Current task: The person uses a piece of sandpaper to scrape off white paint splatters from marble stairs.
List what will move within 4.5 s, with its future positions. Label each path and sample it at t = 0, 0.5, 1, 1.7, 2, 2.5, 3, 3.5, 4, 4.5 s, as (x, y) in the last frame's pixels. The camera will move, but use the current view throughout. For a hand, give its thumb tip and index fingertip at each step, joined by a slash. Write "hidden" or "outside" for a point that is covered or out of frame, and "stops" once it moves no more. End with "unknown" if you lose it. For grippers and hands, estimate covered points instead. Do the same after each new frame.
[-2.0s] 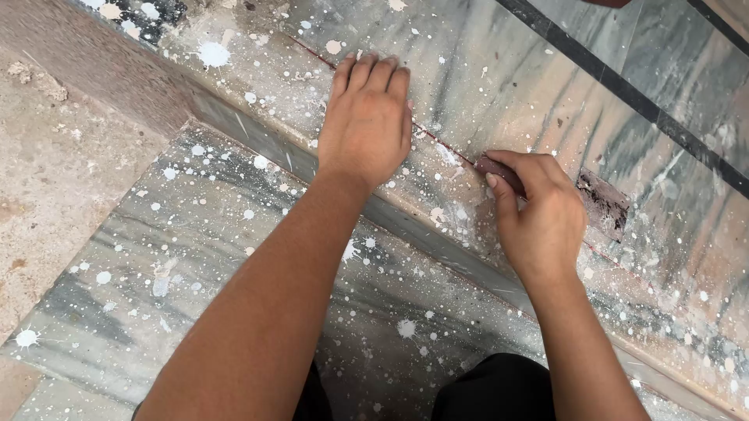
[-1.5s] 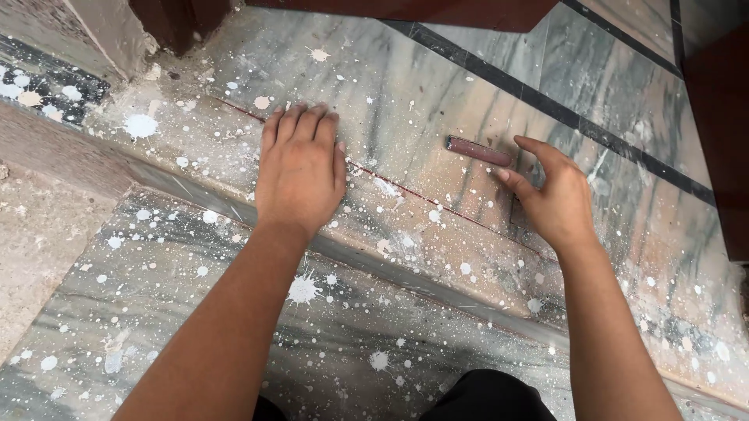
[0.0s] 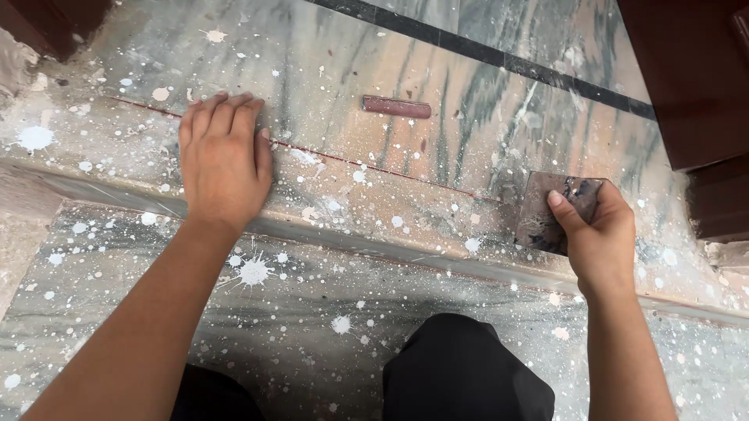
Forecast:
flat paint-stained metal scraper: (558, 213) (521, 243) (496, 238) (495, 238) (476, 235) (460, 233) (464, 240) (478, 215) (461, 222) (458, 222)
left hand: (262, 131)/(258, 100) (426, 188)/(421, 155) (424, 190)/(420, 162) (396, 191)/(416, 157) (386, 187)/(400, 148) (386, 182)/(397, 149) (390, 184)/(401, 151) (395, 189)/(406, 154) stops
right hand: (551, 193)/(560, 195) (525, 250)/(498, 238) (496, 247)/(474, 237) (496, 245)/(469, 235) (463, 251)/(441, 240) (454, 242)/(436, 232) (449, 243)/(435, 232) (466, 217)/(473, 200) (439, 225)/(449, 209) (437, 223)/(453, 210)

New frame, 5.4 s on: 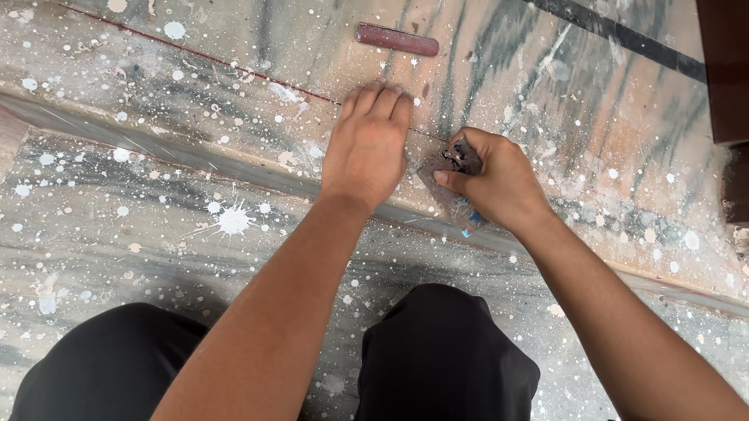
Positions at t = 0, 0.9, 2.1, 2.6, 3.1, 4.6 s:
flat paint-stained metal scraper: (459, 185) (522, 198) (522, 194) (529, 206) (518, 185) (520, 191)
right hand: (436, 180)/(451, 169) (503, 191)/(521, 185) (506, 181)/(525, 178) (532, 222)/(496, 204) (515, 196)/(487, 178) (518, 198)/(492, 184)

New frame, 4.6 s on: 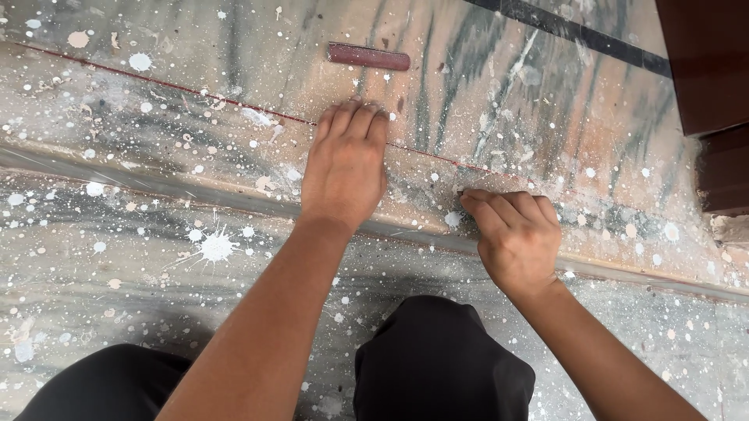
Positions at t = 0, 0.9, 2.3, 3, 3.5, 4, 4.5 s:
flat paint-stained metal scraper: (496, 201) (497, 210) (493, 374) (487, 372) (537, 353) (452, 359) (444, 357)
left hand: (367, 150)/(379, 113) (370, 152)/(381, 118) (392, 348)/(411, 324) (374, 347)/(397, 319) (372, 363)/(397, 320) (359, 375)/(389, 325) (356, 380)/(387, 323)
right hand: (495, 208)/(469, 196) (494, 220)/(471, 203) (476, 391)/(464, 379) (478, 387)/(460, 372) (525, 340)/(526, 329) (439, 385)/(426, 365) (433, 374)/(420, 366)

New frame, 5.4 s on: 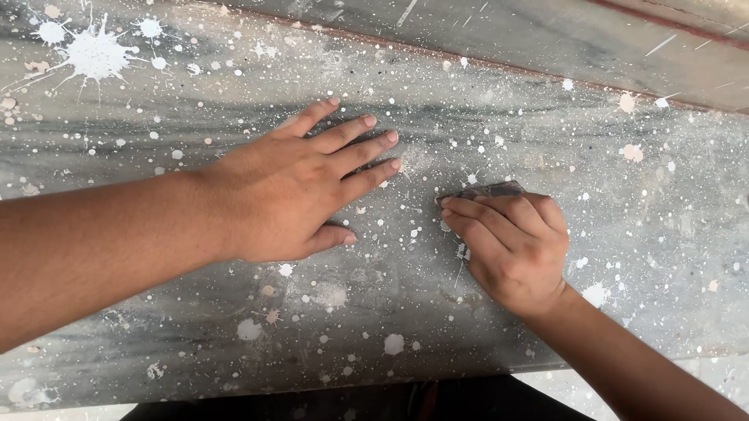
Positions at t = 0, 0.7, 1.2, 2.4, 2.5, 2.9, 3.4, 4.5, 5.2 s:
flat paint-stained metal scraper: (485, 196) (486, 207) (471, 182) (463, 245) (462, 224) (468, 232) (466, 226) (433, 186) (433, 180)
left hand: (353, 237)/(397, 160) (352, 240)/(402, 160) (348, 241)/(401, 161) (347, 241)/(397, 164) (348, 244)/(397, 166) (349, 239)/(396, 166) (350, 240)/(396, 163) (268, 237)/(292, 142) (255, 244)/(276, 151)
right hand: (473, 217)/(450, 211) (472, 224)/(452, 227) (450, 194)/(435, 197) (439, 280)/(422, 270) (445, 259)/(426, 248) (450, 260)/(430, 254) (438, 249)/(426, 247) (419, 207)/(396, 207) (427, 189)/(401, 202)

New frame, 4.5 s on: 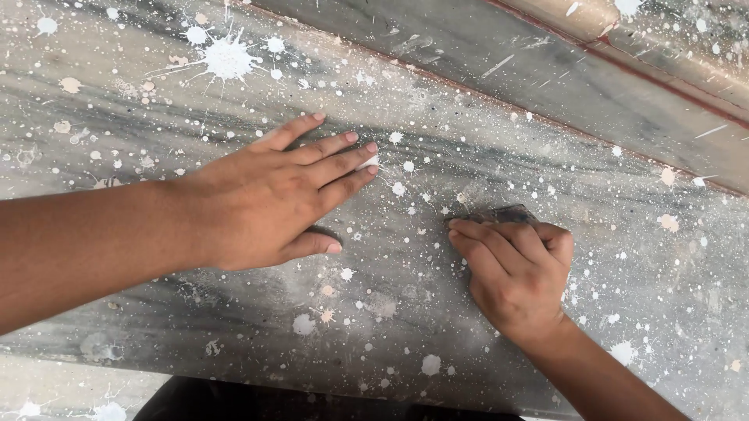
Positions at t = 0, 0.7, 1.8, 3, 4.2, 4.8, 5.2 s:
flat paint-stained metal scraper: (497, 220) (497, 214) (490, 206) (480, 197) (443, 186) (439, 189) (435, 196)
left hand: (340, 242)/(381, 161) (334, 245)/(371, 167) (333, 246)/(362, 172) (330, 248)/(364, 172) (329, 234)/(354, 164) (333, 235)/(354, 164) (365, 226)/(375, 150)
right hand: (480, 237)/(459, 233) (490, 221)/(463, 229) (476, 216)/(455, 222) (460, 212)/(440, 213) (425, 203)/(405, 205) (418, 205)/(398, 203) (419, 196)/(407, 181)

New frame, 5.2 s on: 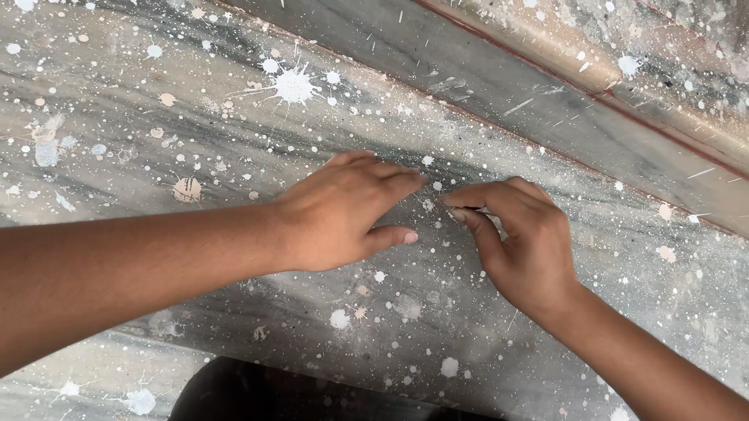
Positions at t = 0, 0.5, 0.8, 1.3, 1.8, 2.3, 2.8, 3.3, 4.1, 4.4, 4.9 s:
flat paint-stained metal scraper: (477, 213) (379, 215) (229, 254) (175, 222) (140, 200) (121, 193) (88, 164) (121, 192) (129, 200) (108, 188) (109, 161)
left hand: (414, 238)/(421, 173) (334, 236)/(351, 221) (212, 290)/(252, 251) (164, 250)/(199, 219) (157, 236)/(181, 202) (158, 230)/(180, 201) (161, 207)/(183, 180) (169, 223)/(183, 194) (175, 226)/(190, 194) (161, 229)/(183, 203) (165, 212)/(185, 196)
right hand: (462, 213)/(453, 200) (401, 233)/(402, 207) (373, 252)/(362, 214) (358, 244)/(349, 202) (255, 226)/(243, 180) (254, 225)/(242, 181) (255, 225)/(241, 182) (254, 224)/(241, 182) (257, 226)/(244, 184) stops

